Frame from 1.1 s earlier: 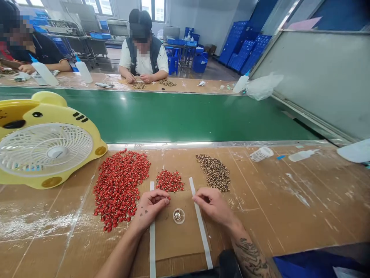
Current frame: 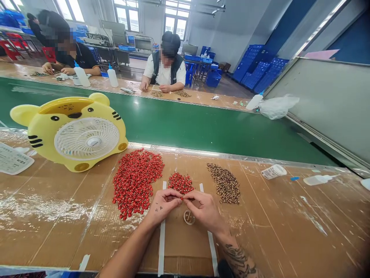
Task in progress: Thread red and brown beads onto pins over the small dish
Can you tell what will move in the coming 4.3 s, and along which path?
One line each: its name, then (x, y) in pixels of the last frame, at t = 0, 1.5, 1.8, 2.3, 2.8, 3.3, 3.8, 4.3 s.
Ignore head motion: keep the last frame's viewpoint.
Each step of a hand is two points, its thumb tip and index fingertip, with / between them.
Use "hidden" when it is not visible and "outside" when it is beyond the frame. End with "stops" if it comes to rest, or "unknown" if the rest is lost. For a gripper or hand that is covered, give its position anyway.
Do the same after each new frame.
red bead: hidden hidden hidden hidden hidden (166, 177) (174, 182) (181, 200)
left hand: (182, 201)/(183, 198) (180, 201)/(180, 201) (177, 195)/(180, 195) (172, 176)/(178, 175) (159, 179)/(161, 179) (163, 180)/(165, 182) (174, 185)/(173, 180) (182, 197)/(180, 194)
right hand: (186, 199)/(181, 200) (183, 199)/(181, 203) (187, 193)/(184, 193) (199, 191)/(195, 193) (191, 209)/(192, 212) (195, 216)/(197, 219) (195, 217)/(197, 224) (197, 214)/(196, 220)

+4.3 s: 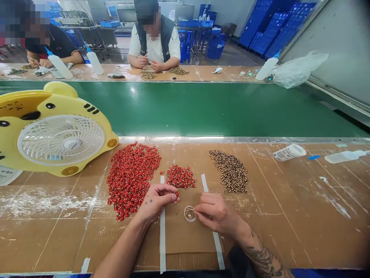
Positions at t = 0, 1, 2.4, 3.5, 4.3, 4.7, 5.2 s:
thin wooden stick: (193, 210) (189, 197) (190, 211) stops
brown metallic bead: hidden hidden (223, 191) (196, 192) (177, 193) (177, 193) (178, 197)
right hand: (197, 211)/(197, 217) (196, 195)/(196, 203) (227, 194)/(223, 196) (198, 194)/(195, 194) (177, 192)/(178, 194) (180, 192)/(178, 195) (179, 197)/(174, 198)

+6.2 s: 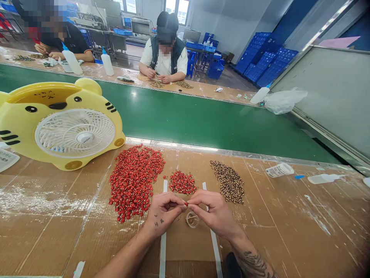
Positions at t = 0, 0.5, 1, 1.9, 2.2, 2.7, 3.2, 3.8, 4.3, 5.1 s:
thin wooden stick: (193, 217) (193, 217) (193, 217) (193, 216) (192, 217) (193, 217) (194, 218) (194, 218) (201, 205) (199, 216)
red bead: (186, 204) (185, 194) hidden hidden hidden hidden hidden hidden hidden hidden
brown metallic bead: (188, 204) (188, 194) hidden hidden hidden hidden hidden hidden hidden hidden
red bead: hidden hidden hidden hidden (179, 193) (179, 200) (186, 201) (188, 203) stops
left hand: (185, 206)/(185, 207) (180, 195)/(182, 195) (172, 175)/(177, 177) (168, 179)/(173, 182) (180, 195)/(179, 192) (180, 202)/(178, 199) (187, 203)/(185, 199) (187, 205)/(188, 202) stops
right hand: (189, 204)/(186, 209) (193, 194)/(189, 193) (205, 202)/(202, 202) (199, 215)/(198, 216) (197, 214)/(197, 216) (197, 216)/(198, 220) (199, 214)/(200, 221) (199, 215)/(200, 221) (210, 203)/(210, 208) (204, 208)/(210, 217)

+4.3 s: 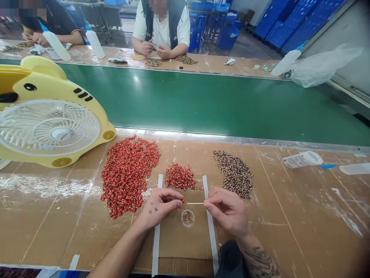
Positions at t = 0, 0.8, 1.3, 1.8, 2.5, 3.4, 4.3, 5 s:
thin wooden stick: (197, 203) (194, 214) (188, 215) stops
red bead: (183, 201) (182, 200) (181, 199) (181, 201) (177, 199) (176, 197) hidden hidden
brown metallic bead: hidden hidden (230, 195) (219, 198) (179, 199) (177, 197) hidden hidden
left hand: (183, 203)/(184, 201) (182, 202)/(183, 200) (181, 201)/(182, 199) (182, 203)/(181, 199) (179, 201)/(180, 198) (175, 200)/(176, 200) (160, 175)/(163, 173) (146, 186)/(149, 190)
right hand: (207, 203)/(206, 208) (199, 209)/(206, 218) (234, 197)/(229, 199) (221, 199)/(217, 201) (182, 199)/(178, 202) (177, 199)/(177, 203) (202, 190)/(198, 191) (189, 213)/(191, 216)

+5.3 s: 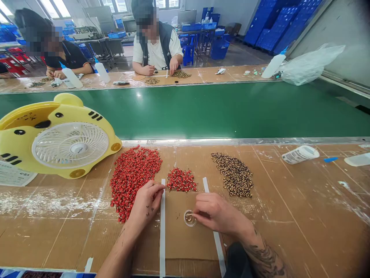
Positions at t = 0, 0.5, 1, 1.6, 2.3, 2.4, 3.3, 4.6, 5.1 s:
thin wooden stick: (190, 215) (189, 217) (190, 215) (191, 220) (188, 206) (188, 205) (190, 217) stops
red bead: (165, 186) (178, 201) (177, 207) (177, 206) (180, 207) (180, 207) (179, 204) (175, 201) (176, 202)
brown metallic bead: hidden hidden hidden hidden hidden hidden (226, 185) (177, 201) (178, 202)
left hand: (162, 190)/(169, 190) (178, 204)/(176, 200) (178, 211)/(178, 204) (178, 208)/(177, 202) (182, 210)/(181, 206) (181, 210)/(180, 205) (180, 206)/(178, 204) (177, 203)/(178, 202) (175, 204)/(178, 204)
right hand: (193, 212)/(198, 218) (188, 215)/(192, 219) (190, 214)/(196, 221) (193, 218)/(199, 223) (193, 205)/(194, 210) (192, 203)/(196, 210) (230, 187)/(225, 188) (177, 201)/(176, 206) (178, 203)/(175, 205)

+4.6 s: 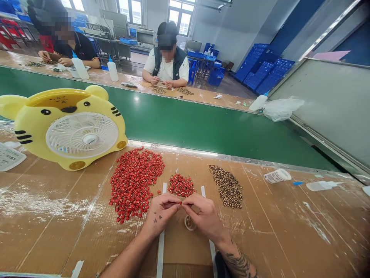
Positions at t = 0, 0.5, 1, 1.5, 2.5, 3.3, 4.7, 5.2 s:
thin wooden stick: (190, 221) (190, 221) (190, 221) (190, 221) (190, 218) (190, 220) (195, 208) (191, 207)
red bead: hidden hidden hidden hidden hidden (174, 194) (184, 207) (184, 207)
left hand: (183, 205)/(183, 205) (181, 206)/(183, 207) (181, 207)/(183, 209) (172, 189)/(176, 188) (161, 191)/(162, 193) (170, 196)/(175, 197) (184, 209)/(185, 206) (185, 209)/(185, 207)
right hand: (184, 204)/(182, 208) (184, 206)/(180, 207) (183, 207)/(180, 210) (201, 187)/(197, 190) (192, 218)/(190, 215) (194, 217)/(197, 220) (205, 206)/(205, 211) (198, 203)/(200, 210)

